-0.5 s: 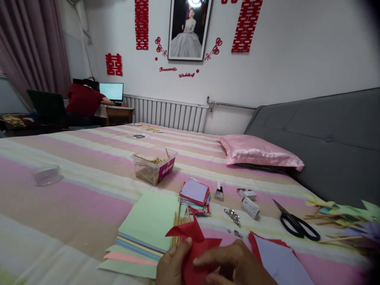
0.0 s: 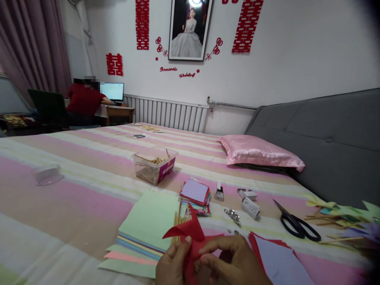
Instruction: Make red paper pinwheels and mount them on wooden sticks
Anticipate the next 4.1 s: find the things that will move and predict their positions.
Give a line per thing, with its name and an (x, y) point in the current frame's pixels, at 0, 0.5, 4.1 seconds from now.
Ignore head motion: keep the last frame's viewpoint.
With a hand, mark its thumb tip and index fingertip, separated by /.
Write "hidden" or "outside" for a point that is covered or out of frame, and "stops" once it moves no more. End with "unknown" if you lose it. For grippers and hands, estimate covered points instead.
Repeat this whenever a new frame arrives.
right hand: (198, 260)/(196, 263) (204, 248)/(209, 256) (228, 241)/(222, 219)

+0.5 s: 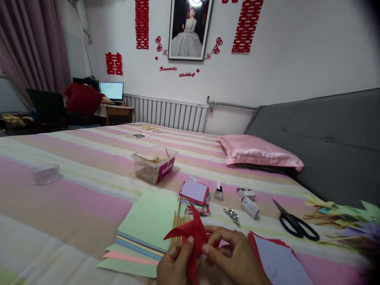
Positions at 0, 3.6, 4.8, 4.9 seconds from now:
red paper pinwheel: (194, 237) hidden (208, 248) (208, 248)
right hand: (203, 247)/(208, 255) (228, 240)/(221, 219) (233, 231)/(226, 233) (233, 230)/(226, 233)

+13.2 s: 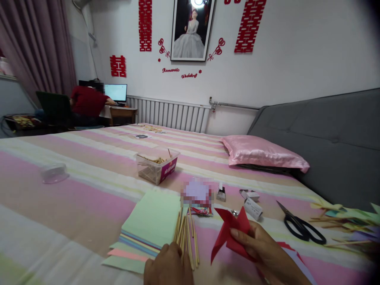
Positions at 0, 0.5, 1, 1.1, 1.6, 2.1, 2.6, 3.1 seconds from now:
red paper pinwheel: (233, 234) (232, 233) (231, 234) (231, 234) (237, 239) (242, 255) stops
thin wooden stick: hidden hidden hidden hidden (191, 229) (214, 233) (217, 238) (217, 238)
right hand: (231, 228)/(229, 229) (230, 230)/(227, 230) (230, 231)/(227, 232) (229, 231)/(227, 233) (232, 236)/(232, 237) (242, 249)/(241, 249) (244, 251)/(245, 249) (243, 254)/(244, 250)

